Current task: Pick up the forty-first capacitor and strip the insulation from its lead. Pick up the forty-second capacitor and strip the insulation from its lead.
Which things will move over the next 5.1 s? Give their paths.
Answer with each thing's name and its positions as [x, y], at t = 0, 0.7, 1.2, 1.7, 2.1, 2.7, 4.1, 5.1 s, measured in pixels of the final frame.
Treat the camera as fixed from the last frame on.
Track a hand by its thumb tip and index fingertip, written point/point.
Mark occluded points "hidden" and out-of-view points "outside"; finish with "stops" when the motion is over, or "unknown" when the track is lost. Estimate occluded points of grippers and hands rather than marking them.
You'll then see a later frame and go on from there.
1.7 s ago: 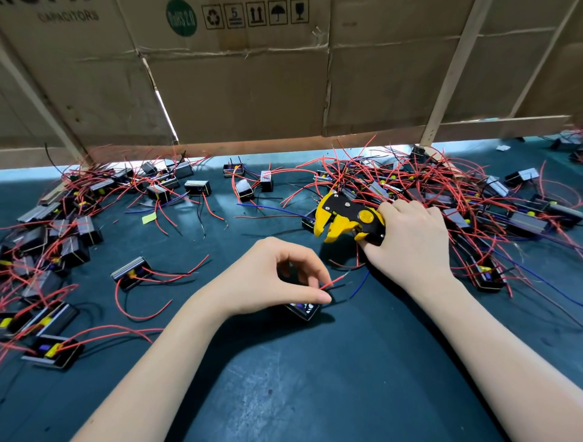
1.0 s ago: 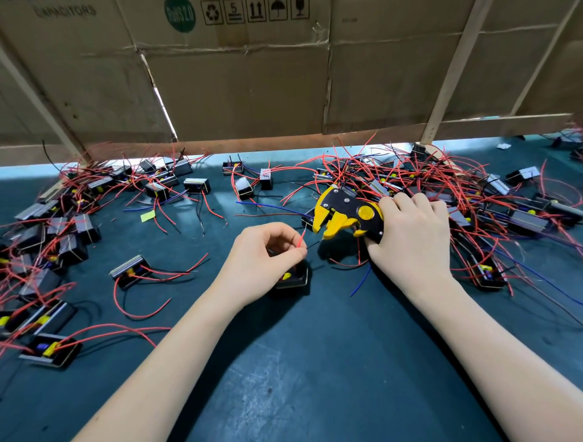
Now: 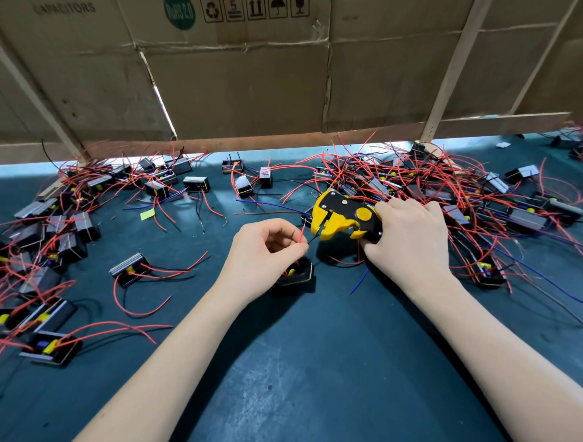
yellow and black wire stripper: [347, 217] [367, 201] [377, 190] [356, 207] [367, 198] [361, 200] [349, 213] [351, 213]
black capacitor with wire leads: [296, 272] [319, 213] [318, 196] [318, 196] [318, 196] [318, 196] hidden hidden
black capacitor with wire leads: [129, 269] [129, 269] [141, 266] [151, 264] [197, 268] [278, 276] [286, 328] [286, 290]
left hand: [304, 247]/[303, 249] [310, 246]/[318, 210] [185, 242]/[164, 231] [156, 286]/[174, 263] [229, 248]/[226, 247] [297, 234]/[307, 239] [304, 264]/[306, 270] [302, 231]/[303, 239]
right hand: [369, 235]/[383, 230] [372, 221]/[393, 221] [360, 206]/[383, 221] [326, 238]/[328, 243] [334, 223]/[338, 241] [347, 216]/[370, 235] [341, 226]/[369, 237] [352, 231]/[382, 230]

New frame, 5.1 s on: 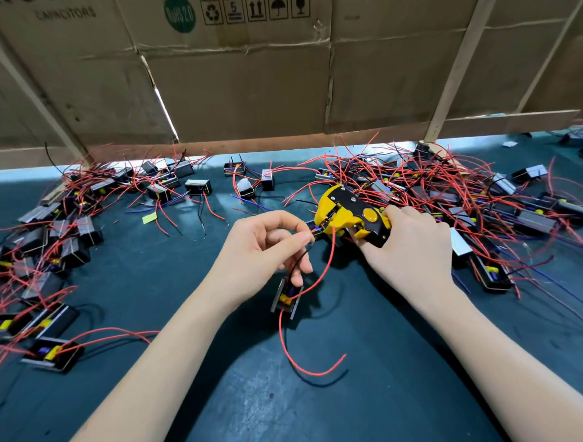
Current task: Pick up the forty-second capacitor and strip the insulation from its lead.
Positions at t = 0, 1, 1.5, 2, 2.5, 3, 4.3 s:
yellow and black wire stripper: [353, 216] [348, 219] [349, 220] [357, 215] [353, 221] [352, 222] [426, 172]
black capacitor with wire leads: [287, 297] [308, 309] [305, 306] [299, 309] [297, 305] [296, 296] [392, 255]
left hand: [303, 235]/[305, 243] [313, 239]/[313, 246] [314, 239]/[315, 247] [316, 252]/[317, 259] [310, 250]/[308, 253] [308, 243]/[306, 244] [219, 214]/[218, 195]
right hand: [355, 234]/[386, 233] [354, 236]/[382, 236] [354, 236]/[382, 238] [358, 230]/[389, 232] [356, 236]/[387, 236] [358, 239]/[388, 238] [385, 185]/[395, 217]

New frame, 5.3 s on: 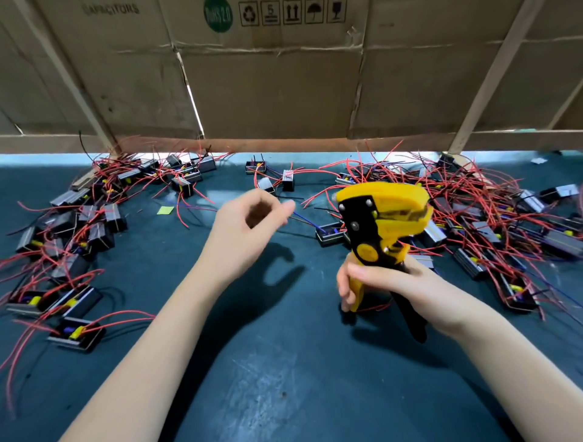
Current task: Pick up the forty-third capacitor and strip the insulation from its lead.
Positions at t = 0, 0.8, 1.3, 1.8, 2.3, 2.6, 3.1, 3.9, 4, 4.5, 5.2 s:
yellow and black wire stripper: [381, 232] [371, 219] [369, 227] [364, 231] [383, 218] [402, 203] [392, 207] [384, 217] stops
black capacitor with wire leads: hidden hidden hidden hidden [282, 253] [311, 258] [341, 259] [293, 268] [291, 272] hidden hidden
left hand: [286, 206]/[285, 218] [328, 238]/[313, 233] [332, 249]/[316, 245] [335, 253]/[319, 248] [313, 267]/[303, 245] [295, 252]/[299, 256] [340, 266]/[334, 256] [313, 216]/[326, 237] [317, 221]/[326, 246] [330, 246]/[322, 272] [328, 249]/[319, 274]
right hand: [344, 272]/[345, 293] [373, 239]/[409, 235] [379, 244]/[409, 242] [369, 246]/[402, 255] [378, 233]/[412, 238] [390, 216]/[421, 237] [384, 220]/[414, 240] [380, 230]/[409, 241] [381, 231]/[409, 239] [379, 234]/[410, 246] [382, 234]/[415, 252]

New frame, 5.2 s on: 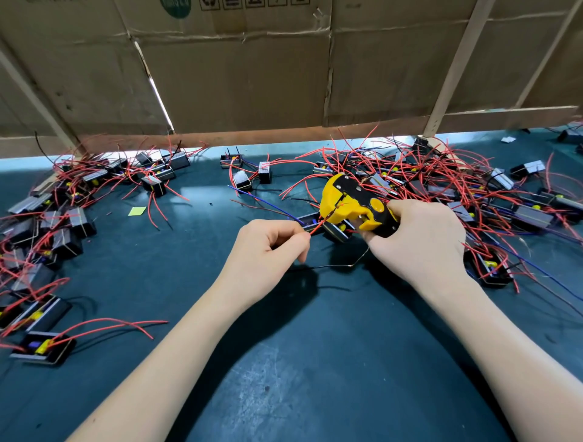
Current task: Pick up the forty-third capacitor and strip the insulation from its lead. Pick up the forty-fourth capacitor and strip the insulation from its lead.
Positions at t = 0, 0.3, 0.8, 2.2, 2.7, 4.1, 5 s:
yellow and black wire stripper: [357, 206] [355, 206] [400, 182] [354, 206] [409, 187] [362, 201] [350, 208]
black capacitor with wire leads: [153, 185] [153, 185] [153, 185] [153, 185] [242, 227] [282, 282] [276, 277]
left hand: [304, 239]/[296, 265] [304, 242]/[295, 268] [298, 246]/[294, 271] [145, 227]/[124, 214] [248, 265]/[247, 265] [284, 225]/[287, 238] [303, 230]/[302, 245]
right hand: [359, 220]/[392, 236] [352, 220]/[379, 230] [383, 187]/[404, 221] [333, 213]/[325, 255] [388, 182]/[367, 219] [355, 214]/[385, 229] [351, 223]/[383, 227]

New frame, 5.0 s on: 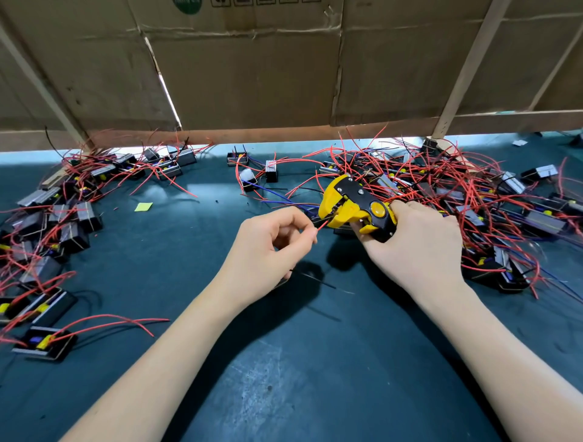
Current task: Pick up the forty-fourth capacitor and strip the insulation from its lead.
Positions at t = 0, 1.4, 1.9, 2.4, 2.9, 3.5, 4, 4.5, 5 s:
yellow and black wire stripper: [357, 209] [357, 212] [357, 211] [355, 214] [353, 213] [353, 215] [355, 213] [352, 211] [350, 225]
black capacitor with wire leads: [282, 278] [258, 279] [266, 283] [270, 278] [266, 287] [272, 288] [271, 288] [308, 250] [348, 209]
left hand: [310, 230]/[308, 245] [291, 237]/[289, 258] [299, 224]/[310, 258] [296, 232]/[299, 248] [302, 232]/[305, 250] [304, 231]/[310, 248] [310, 236]/[309, 254] [300, 217]/[301, 189] [153, 197]/[131, 173]
right hand: [358, 224]/[390, 229] [358, 228]/[390, 233] [355, 225]/[387, 232] [354, 228]/[386, 236] [353, 228]/[387, 235] [353, 229]/[384, 238] [360, 230]/[390, 228] [349, 226]/[380, 236] [326, 250]/[344, 260]

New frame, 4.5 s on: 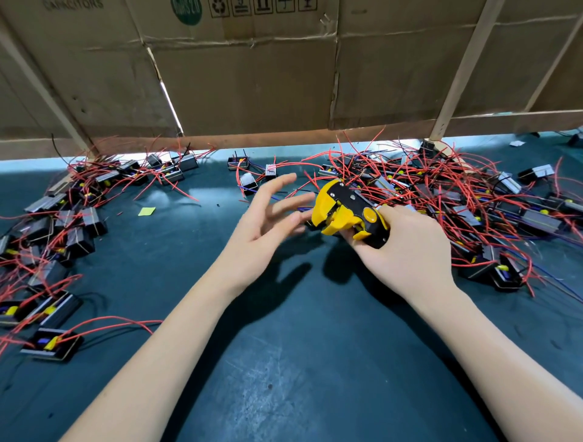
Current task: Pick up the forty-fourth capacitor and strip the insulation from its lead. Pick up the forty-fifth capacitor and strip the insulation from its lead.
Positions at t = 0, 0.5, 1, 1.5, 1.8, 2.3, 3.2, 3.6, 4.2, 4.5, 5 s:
yellow and black wire stripper: [350, 212] [347, 226] [377, 201] [390, 192] [389, 191] [388, 191] [389, 192] [389, 193] [391, 192] [389, 192] [395, 191]
black capacitor with wire leads: [307, 250] [345, 210] stops
black capacitor with wire leads: [94, 221] [91, 228] [89, 234] [87, 239] [179, 206] [254, 223] [183, 255] [190, 255] [201, 256] [207, 256] [270, 270]
left hand: [299, 219]/[300, 191] [156, 201]/[135, 178] [110, 227]/[111, 216] [142, 225]/[134, 213] [191, 213]/[190, 189] [267, 221]/[267, 204] [154, 210]/[146, 193] [192, 196]/[198, 187] [186, 234]/[161, 222] [220, 240]/[207, 247] [283, 256]/[282, 239]
right hand: [348, 228]/[378, 236] [323, 250]/[342, 260] [351, 223]/[343, 248] [367, 210]/[350, 241] [362, 207]/[349, 241] [357, 213]/[348, 247] [351, 215]/[348, 249] [361, 222]/[351, 249] [361, 223]/[349, 247] [358, 222]/[349, 248] [361, 203]/[373, 238]

